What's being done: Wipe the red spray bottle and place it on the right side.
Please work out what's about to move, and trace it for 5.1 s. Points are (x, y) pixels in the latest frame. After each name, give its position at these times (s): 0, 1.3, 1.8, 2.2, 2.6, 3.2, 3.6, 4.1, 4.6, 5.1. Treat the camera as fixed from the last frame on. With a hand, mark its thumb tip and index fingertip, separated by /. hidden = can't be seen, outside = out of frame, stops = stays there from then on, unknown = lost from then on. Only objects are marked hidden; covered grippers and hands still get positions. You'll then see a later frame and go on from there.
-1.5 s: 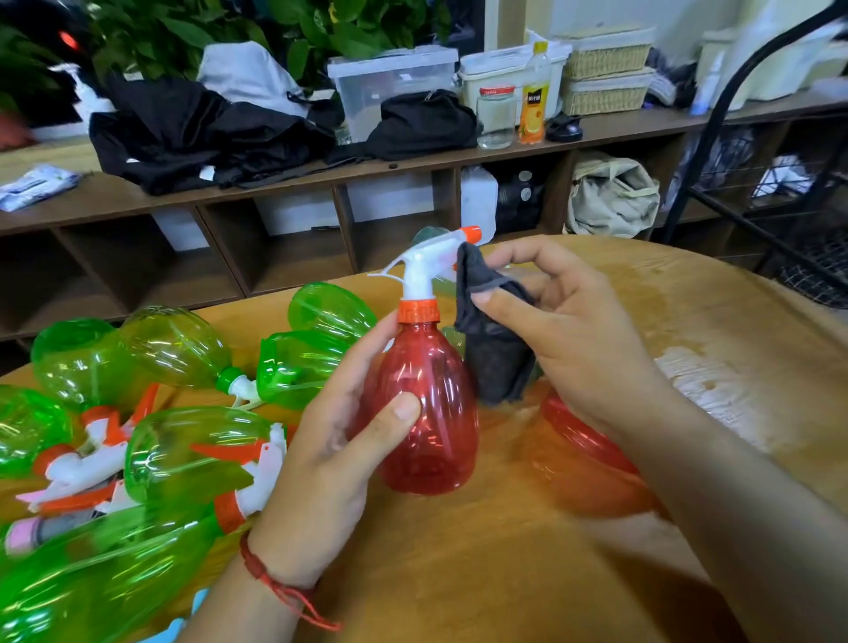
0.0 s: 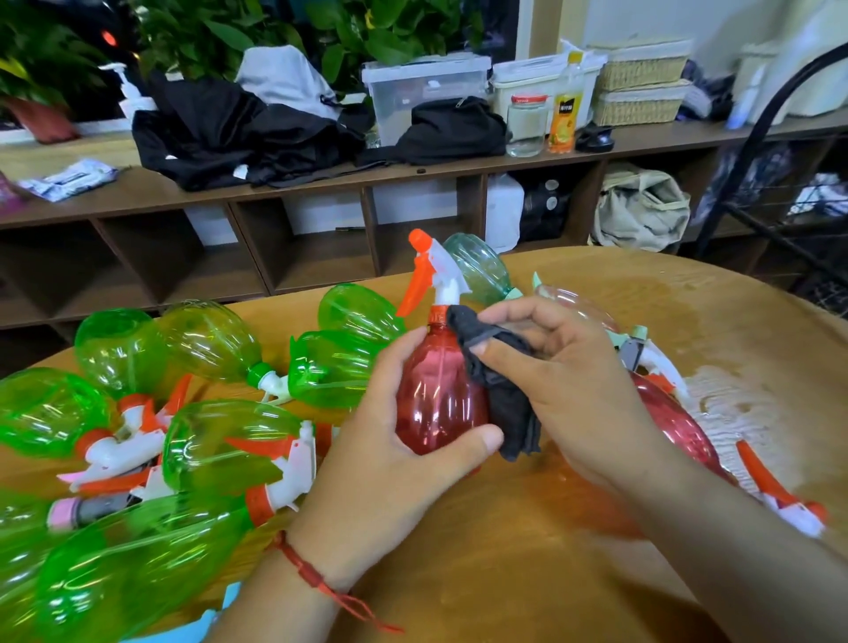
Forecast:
red spray bottle: (439, 367) (473, 398) (464, 395) (467, 385) (477, 387) (478, 389) (474, 382) (486, 388) (414, 347) (455, 358)
dark grey cloth: (501, 384) (474, 329) (514, 329) (522, 320) (564, 303) (559, 311) (548, 336) (552, 324) (520, 360) (571, 348)
left hand: (501, 435)/(437, 332) (504, 468)/(487, 364) (498, 461)/(474, 355) (506, 461)/(472, 345) (493, 467)/(485, 361) (492, 449)/(472, 347) (502, 450)/(471, 343) (502, 464)/(487, 355) (457, 409)/(402, 309) (507, 439)/(435, 308)
right hand: (480, 344)/(483, 323) (499, 325)/(472, 305) (526, 316)/(496, 298) (539, 307)/(508, 286) (574, 265)/(552, 242) (575, 272)/(546, 247) (534, 297)/(532, 255) (549, 285)/(523, 252) (529, 316)/(495, 301) (507, 273)/(517, 306)

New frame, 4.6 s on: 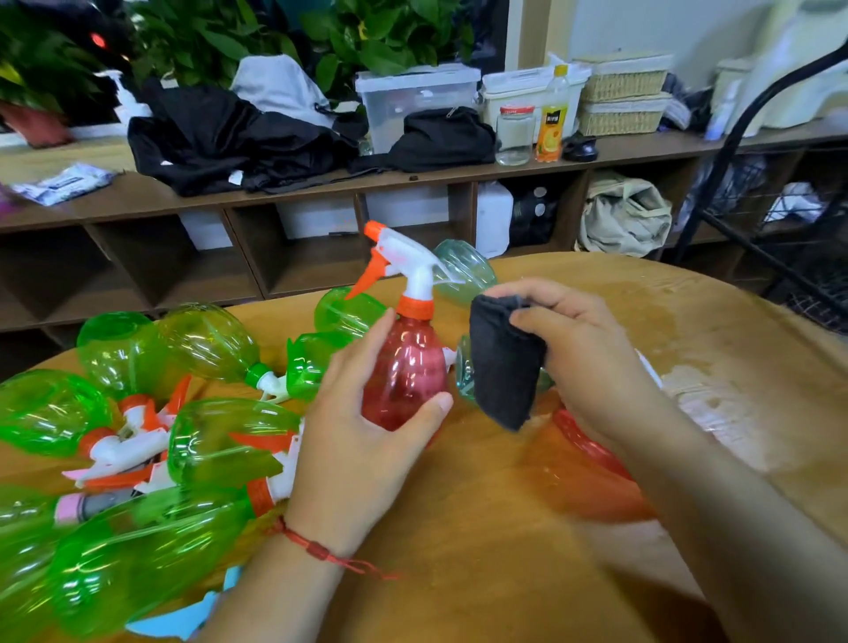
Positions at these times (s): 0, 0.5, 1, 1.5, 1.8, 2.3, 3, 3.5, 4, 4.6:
red spray bottle: (407, 347) (448, 354) (633, 244) (633, 198) (609, 226) stops
red spray bottle: (596, 445) (596, 445) (596, 445) (596, 445) (596, 445) (596, 445) (596, 445) (625, 434) (436, 353) (433, 367)
dark grey cloth: (505, 358) (548, 346) (737, 261) (694, 152) (653, 246) (655, 231) (629, 316) (750, 312) (551, 308) (472, 330)
left hand: (447, 403)/(395, 311) (491, 429)/(426, 310) (511, 449)/(489, 377) (507, 447)/(485, 377) (505, 448)/(485, 378) (502, 444)/(480, 377) (575, 452)/(583, 386) (615, 476)/(630, 375) (453, 385)/(418, 330) (480, 464)/(402, 325)
right hand: (513, 318)/(482, 303) (491, 278)/(500, 308) (727, 154)/(709, 186) (681, 136)/(671, 156) (646, 174)/(639, 186) (653, 160)/(672, 147) (641, 286)/(624, 253) (777, 262)/(741, 251) (560, 264)/(553, 254) (485, 339)/(468, 292)

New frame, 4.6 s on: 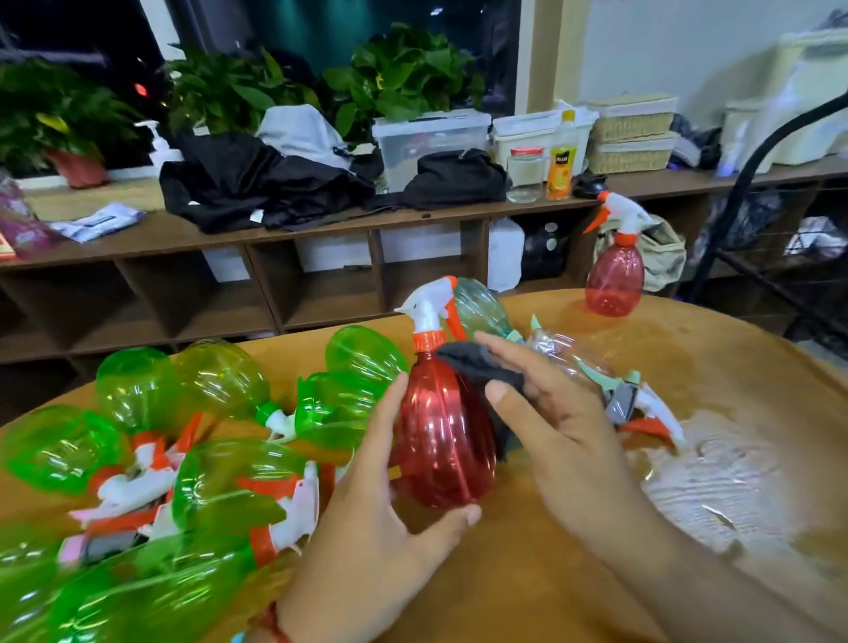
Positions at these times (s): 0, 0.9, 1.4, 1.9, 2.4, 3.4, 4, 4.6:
red spray bottle: (441, 411) (435, 423) (395, 404) (393, 405) (380, 392) (376, 405) (419, 424) (414, 420)
dark grey cloth: (480, 378) (463, 386) (433, 410) (424, 401) (425, 417) (437, 439) (476, 440) (466, 434)
left hand: (489, 520)/(410, 372) (493, 533)/(423, 385) (462, 506)/(388, 368) (465, 501)/(381, 364) (439, 478)/(361, 358) (438, 479)/(359, 358) (466, 501)/(403, 374) (459, 508)/(401, 373)
right hand: (493, 387)/(475, 339) (496, 403)/(465, 369) (476, 429)/(435, 402) (466, 432)/(428, 396) (469, 435)/(425, 411) (474, 439)/(428, 417) (477, 410)/(454, 383) (482, 415)/(461, 389)

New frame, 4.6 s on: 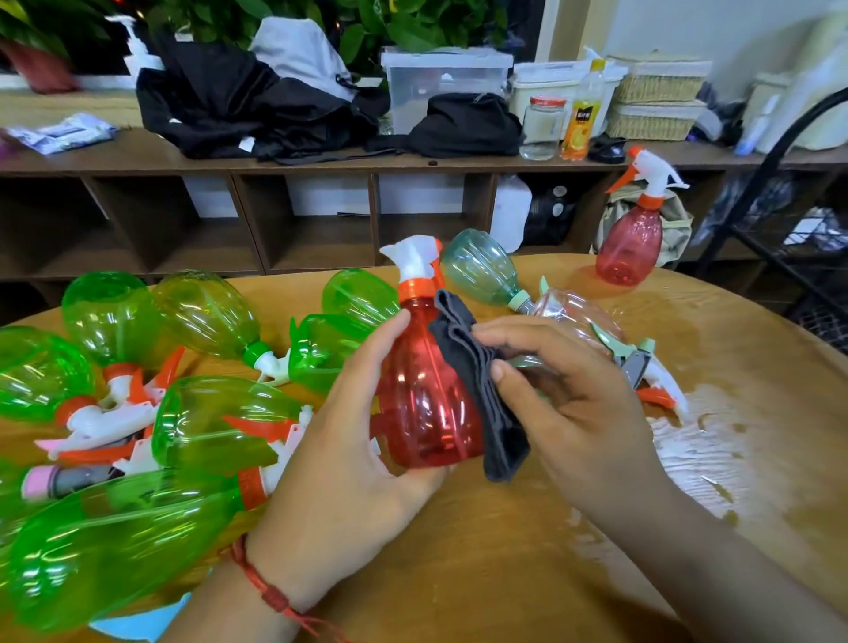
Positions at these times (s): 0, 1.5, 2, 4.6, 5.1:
red spray bottle: (425, 369) (449, 394) (393, 362) (454, 383) (415, 363)
dark grey cloth: (482, 387) (497, 375) (462, 396) (503, 374) (481, 390)
left hand: (468, 463)/(418, 316) (516, 503)/(447, 330) (469, 436)/(393, 314) (531, 498)/(440, 321) (491, 447)/(406, 316)
right hand: (500, 369)/(482, 339) (506, 356)/(473, 335) (488, 382)/(456, 360) (516, 342)/(483, 323) (502, 362)/(475, 335)

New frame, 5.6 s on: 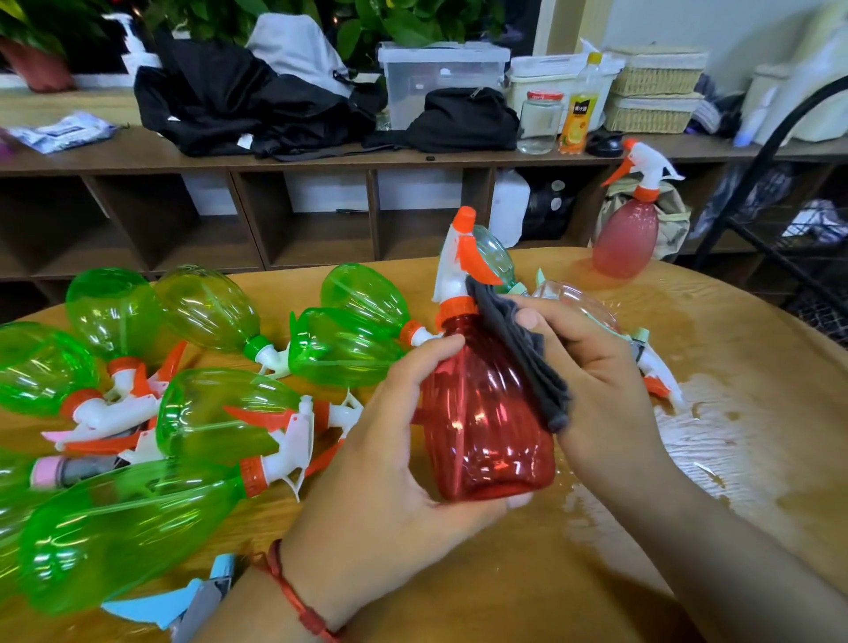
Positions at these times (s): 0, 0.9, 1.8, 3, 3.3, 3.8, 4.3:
red spray bottle: (477, 384) (391, 342) (397, 351) (395, 354) (434, 370) (430, 373) (416, 358)
dark grey cloth: (522, 353) (469, 368) (463, 372) (468, 378) (495, 366) (483, 366) (487, 365)
left hand: (538, 537)/(493, 353) (461, 419)/(376, 301) (468, 434)/(390, 297) (465, 432)/(389, 298) (489, 455)/(422, 314) (493, 469)/(427, 315) (478, 438)/(398, 310)
right hand: (527, 319)/(490, 308) (492, 368)/(463, 317) (484, 373)/(458, 332) (489, 371)/(462, 336) (509, 345)/(477, 319) (497, 354)/(467, 325) (506, 346)/(474, 318)

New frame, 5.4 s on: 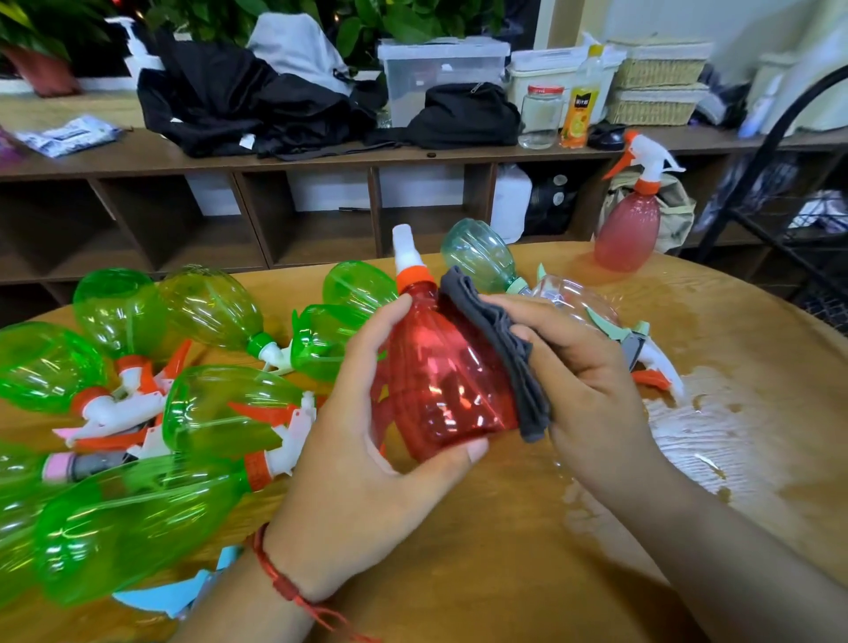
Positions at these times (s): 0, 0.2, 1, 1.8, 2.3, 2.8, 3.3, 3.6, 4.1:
red spray bottle: (437, 355) (457, 371) (439, 355) (453, 362) (364, 338) (332, 309) (330, 305) (347, 308) (346, 311)
dark grey cloth: (505, 350) (513, 347) (515, 350) (498, 339) (455, 347) (457, 392) (469, 384) (462, 404) (495, 350)
left hand: (482, 450)/(419, 308) (492, 475)/(440, 321) (490, 446)/(407, 292) (477, 408)/(462, 349) (382, 346)/(390, 322) (401, 337)/(327, 292) (371, 326)/(329, 276) (387, 343)/(342, 284) (376, 335)/(347, 286)
right hand: (512, 332)/(479, 304) (520, 323)/(483, 301) (519, 327)/(481, 301) (518, 325)/(481, 302) (470, 366)/(463, 325) (471, 363)/(436, 325) (482, 350)/(461, 326) (462, 364)/(447, 346) (513, 335)/(505, 303)

